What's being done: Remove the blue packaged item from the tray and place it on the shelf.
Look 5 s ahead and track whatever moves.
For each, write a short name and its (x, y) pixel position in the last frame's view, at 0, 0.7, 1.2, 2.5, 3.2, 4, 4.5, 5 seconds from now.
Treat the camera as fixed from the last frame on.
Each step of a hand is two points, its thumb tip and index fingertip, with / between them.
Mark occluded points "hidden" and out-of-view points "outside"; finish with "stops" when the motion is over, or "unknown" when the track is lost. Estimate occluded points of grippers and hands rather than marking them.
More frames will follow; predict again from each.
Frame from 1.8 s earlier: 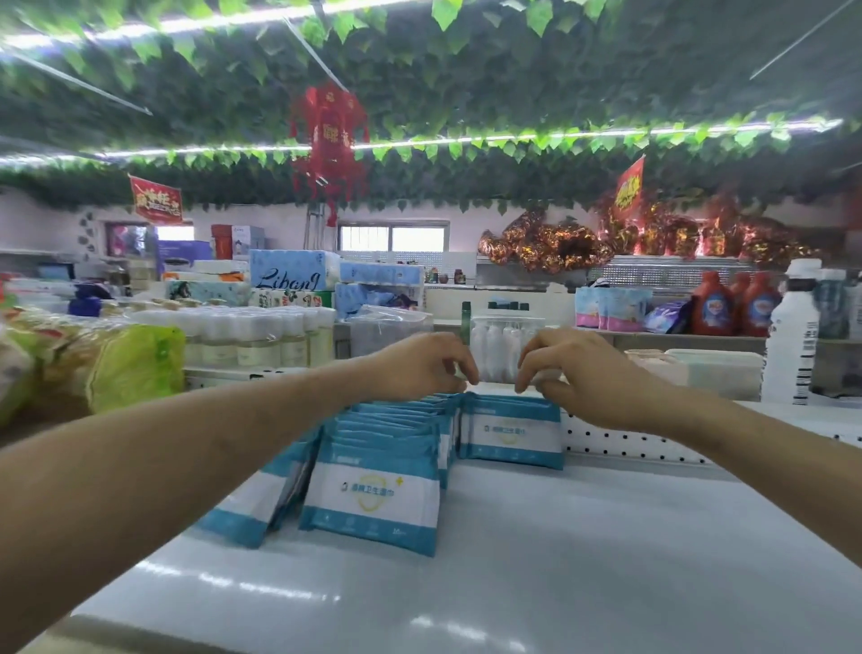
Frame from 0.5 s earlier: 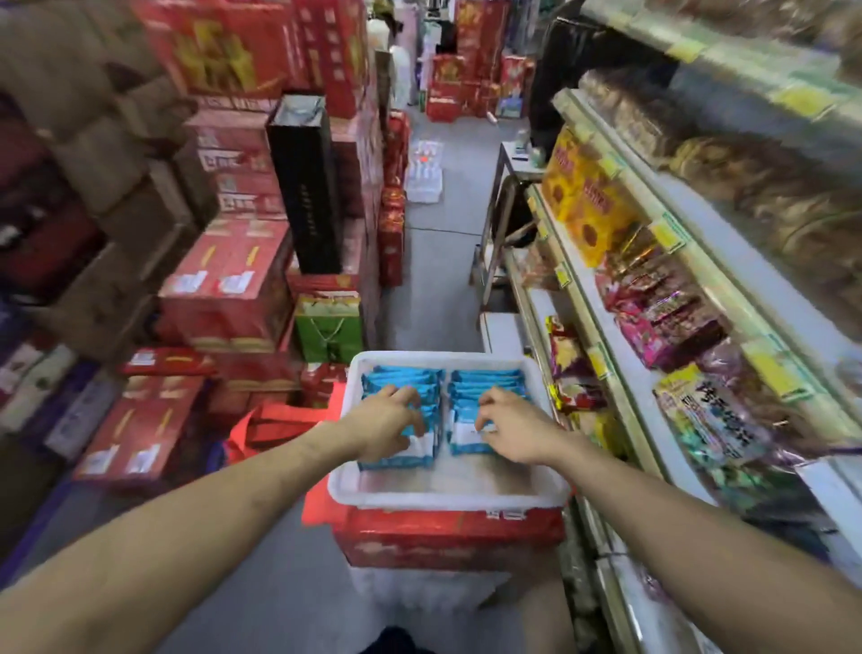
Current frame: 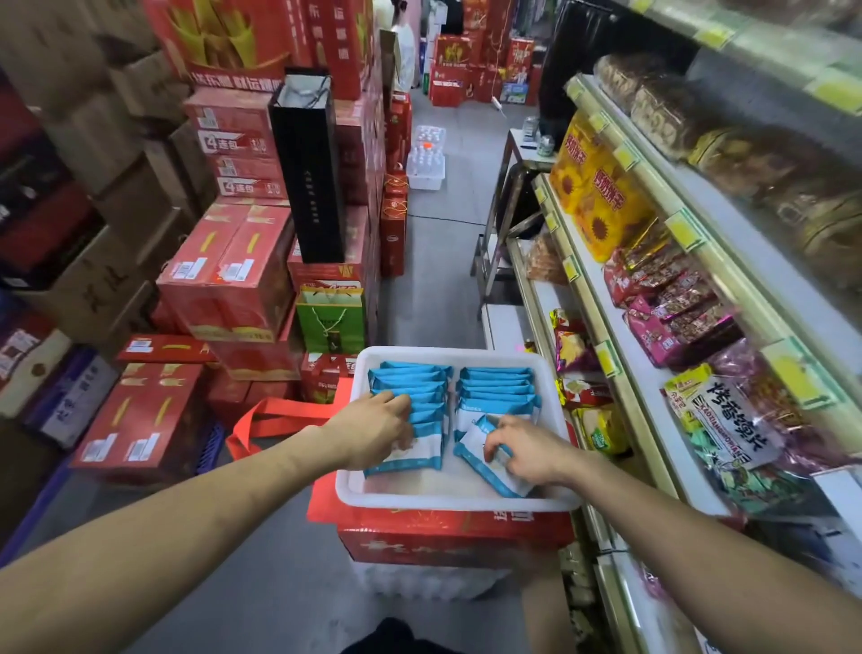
blue and white wipes packet: (408, 449) (423, 462) (674, 204) hidden hidden hidden hidden hidden
blue and white wipes packet: (490, 458) (505, 449) outside hidden hidden hidden hidden hidden
left hand: (387, 440)/(404, 441) (406, 443)/(431, 455) (660, 183)/(710, 182) unknown
right hand: (511, 461)/(486, 461) (535, 442)/(501, 447) outside unknown

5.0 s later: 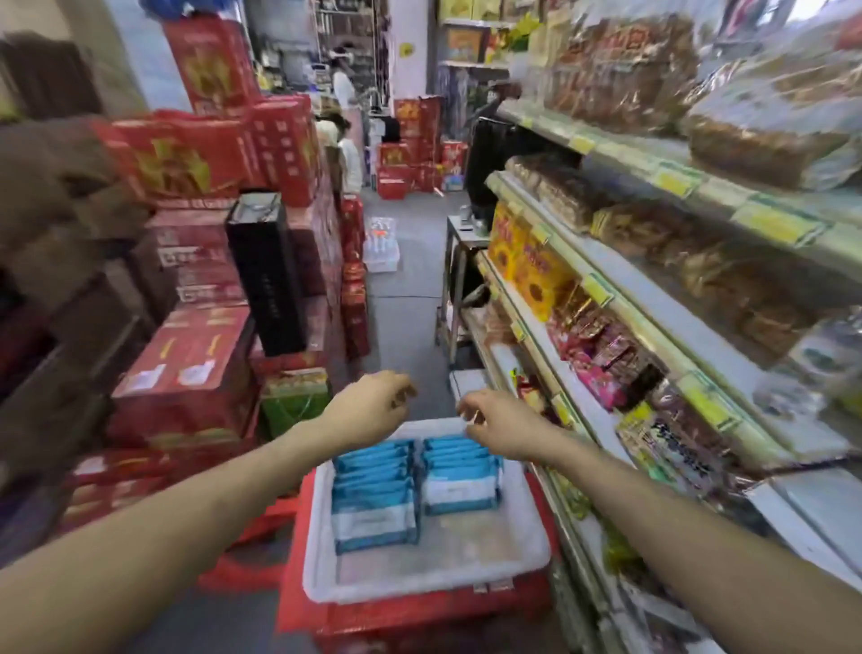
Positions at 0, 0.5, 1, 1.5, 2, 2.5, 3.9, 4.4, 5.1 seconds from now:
blue and white wipes packet: (374, 521) (374, 521) (381, 514) (383, 520) (450, 341) outside hidden hidden hidden
blue and white wipes packet: (461, 490) (461, 490) (448, 495) (456, 515) (541, 363) outside hidden hidden hidden
left hand: (401, 411)/(410, 399) (355, 520)/(374, 513) (364, 521)/(378, 518) (369, 524)/(381, 530) (435, 344)/(461, 343) outside unknown
right hand: (472, 429)/(463, 416) (475, 489)/(458, 481) (474, 496)/(460, 492) (476, 514)/(456, 518) (537, 365)/(523, 364) outside unknown

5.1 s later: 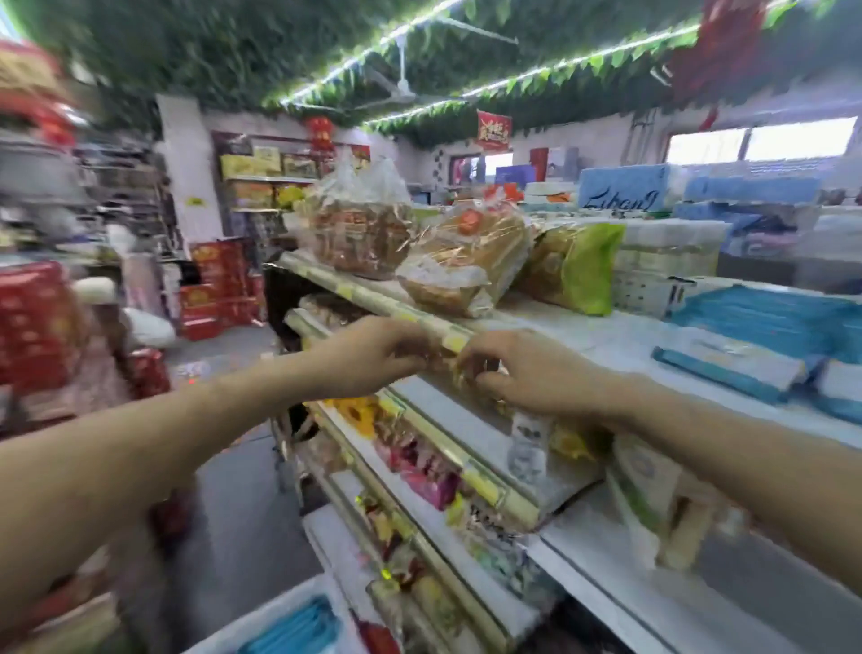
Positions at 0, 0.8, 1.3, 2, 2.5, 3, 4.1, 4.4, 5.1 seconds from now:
blue and white wipes packet: outside outside outside (194, 573) (514, 300) outside outside outside hidden
blue and white wipes packet: outside outside outside (332, 533) (640, 315) outside hidden hidden hidden
left hand: (415, 370)/(427, 367) outside outside (218, 562)/(247, 551) (515, 298)/(545, 291) outside outside outside (540, 311)/(552, 303)
right hand: (472, 383)/(452, 377) outside outside (357, 524)/(324, 539) (685, 316)/(607, 312) outside outside outside (611, 318)/(582, 317)

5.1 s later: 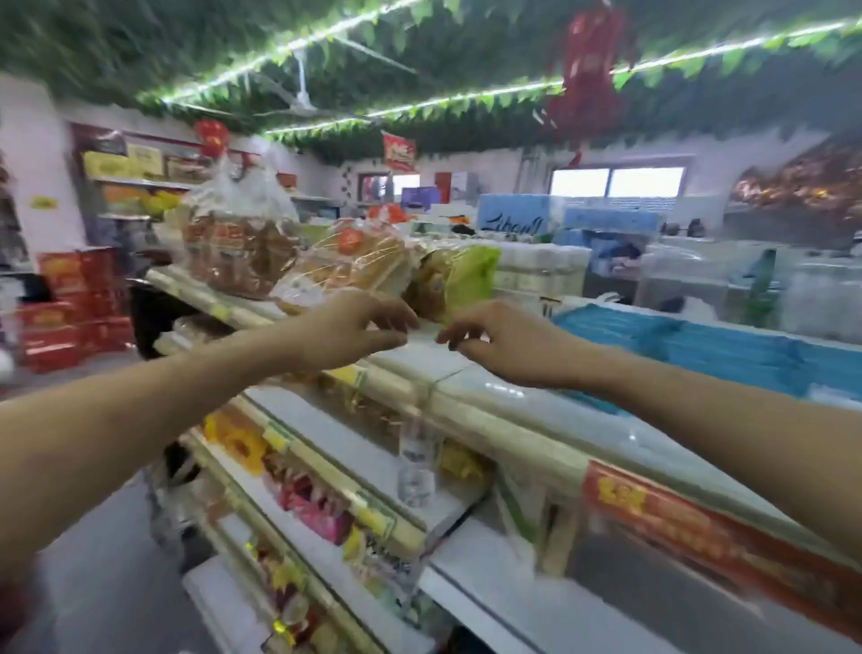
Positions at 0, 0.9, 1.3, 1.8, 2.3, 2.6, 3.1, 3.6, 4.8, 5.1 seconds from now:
blue and white wipes packet: outside outside outside outside (179, 488) (455, 367) (703, 344) (806, 333) outside outside
blue and white wipes packet: outside outside outside outside (325, 472) (589, 387) outside outside hidden hidden
left hand: (404, 337)/(417, 327) outside outside outside (232, 465)/(255, 470) (455, 361)/(480, 371) (667, 335)/(708, 351) (755, 330)/(810, 344) outside (683, 347)/(714, 331)
right hand: (468, 342)/(443, 341) outside outside outside (370, 463)/(325, 472) (609, 386)/(565, 378) outside outside/(831, 400) outside (761, 373)/(720, 335)

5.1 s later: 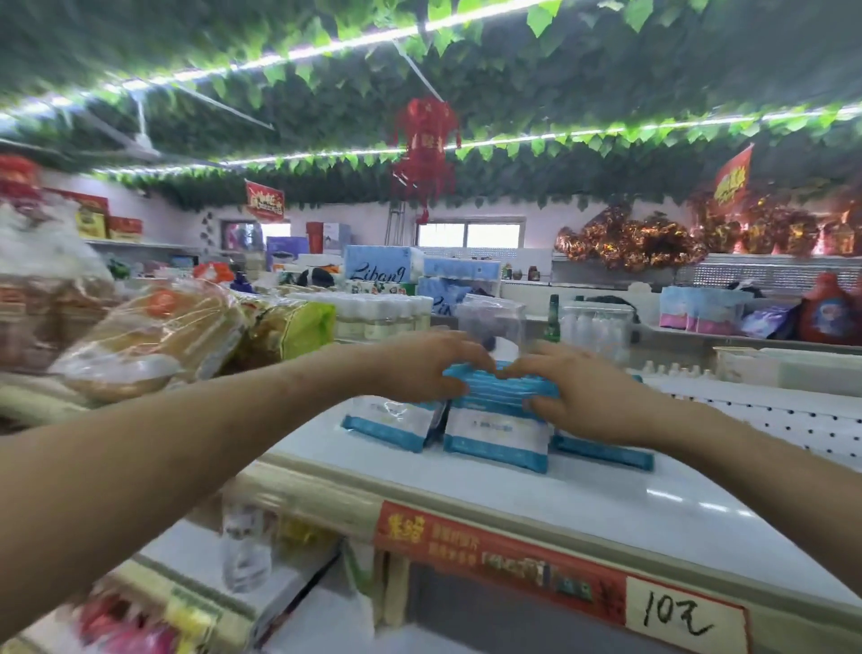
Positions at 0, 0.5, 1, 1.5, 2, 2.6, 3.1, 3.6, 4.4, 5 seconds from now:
blue and white wipes packet: outside outside outside outside outside outside (332, 379) (444, 378) (606, 440) (605, 441)
blue and white wipes packet: outside outside outside outside outside (52, 586) (521, 392) (614, 439) hidden hidden
left hand: (456, 385)/(480, 369) outside outside outside outside outside (327, 369)/(362, 359) (443, 361)/(484, 360) (603, 421)/(638, 424) (528, 391)/(547, 384)
right hand: (509, 400)/(483, 372) (16, 574)/outside outside outside outside (77, 589)/(1, 590) (539, 406)/(497, 385) (630, 446)/(593, 427) (739, 433)/(708, 375) (578, 385)/(556, 359)

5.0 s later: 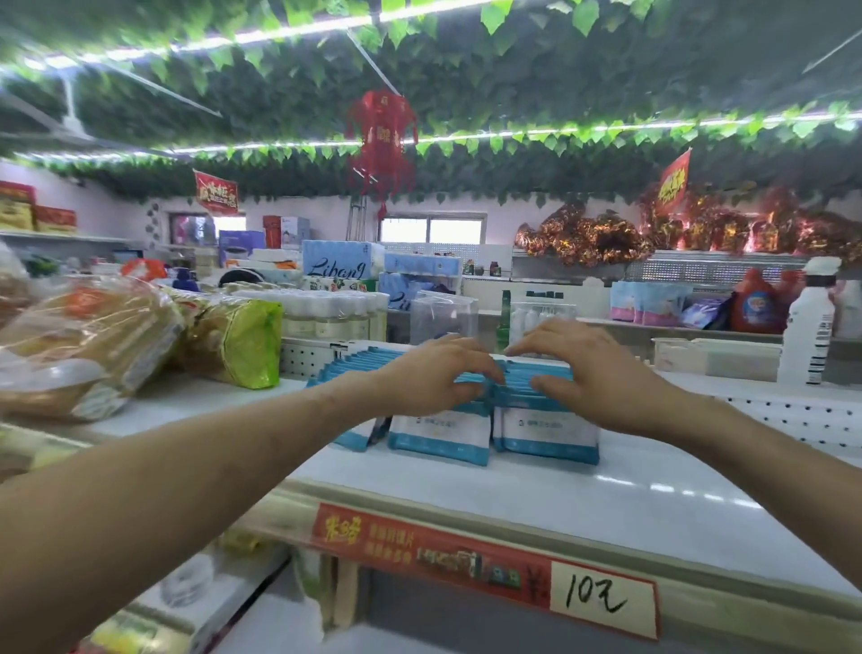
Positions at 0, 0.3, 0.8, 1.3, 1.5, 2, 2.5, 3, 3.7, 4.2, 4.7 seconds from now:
blue and white wipes packet: hidden hidden hidden hidden hidden outside (158, 413) (405, 401) (500, 413) (540, 439) (524, 444)
blue and white wipes packet: outside outside outside outside outside outside (310, 387) (559, 435) (549, 437) hidden hidden
left hand: (469, 386)/(487, 379) (194, 411)/(212, 404) outside unknown
right hand: (514, 379)/(494, 355) (256, 420)/(236, 398) outside outside outside outside (329, 395)/(282, 378) (578, 426)/(534, 422) (582, 422)/(554, 392) (621, 389)/(597, 361) (346, 402)/(326, 377)

